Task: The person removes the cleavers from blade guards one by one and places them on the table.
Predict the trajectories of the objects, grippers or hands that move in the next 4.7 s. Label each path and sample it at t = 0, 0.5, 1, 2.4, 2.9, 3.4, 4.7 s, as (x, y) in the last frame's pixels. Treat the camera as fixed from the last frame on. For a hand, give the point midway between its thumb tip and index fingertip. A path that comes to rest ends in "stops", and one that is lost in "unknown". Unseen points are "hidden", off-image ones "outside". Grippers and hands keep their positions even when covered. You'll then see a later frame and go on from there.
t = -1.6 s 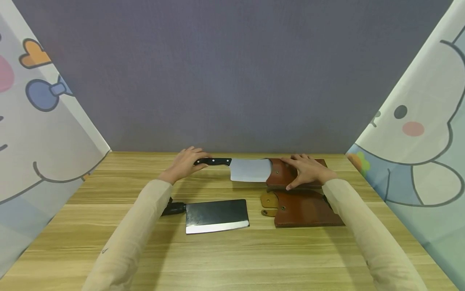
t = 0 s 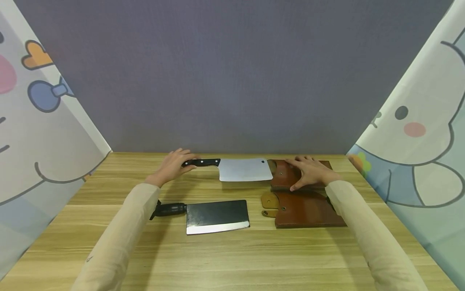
silver cleaver with black riveted handle: (230, 169) (225, 169) (220, 170) (205, 178) (204, 180) stops
left hand: (195, 164) (190, 165) (184, 166) (169, 175) (168, 177) stops
right hand: (290, 176) (291, 176) (289, 175) (282, 176) stops

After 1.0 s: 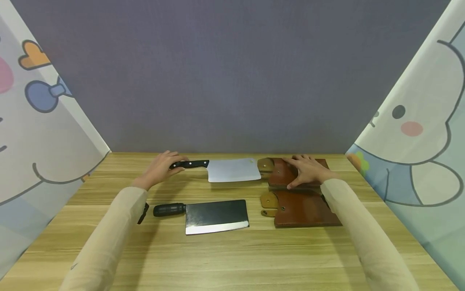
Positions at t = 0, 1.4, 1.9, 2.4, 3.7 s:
silver cleaver with black riveted handle: (219, 170) (204, 178) (203, 180) stops
left hand: (183, 166) (167, 175) (167, 177) stops

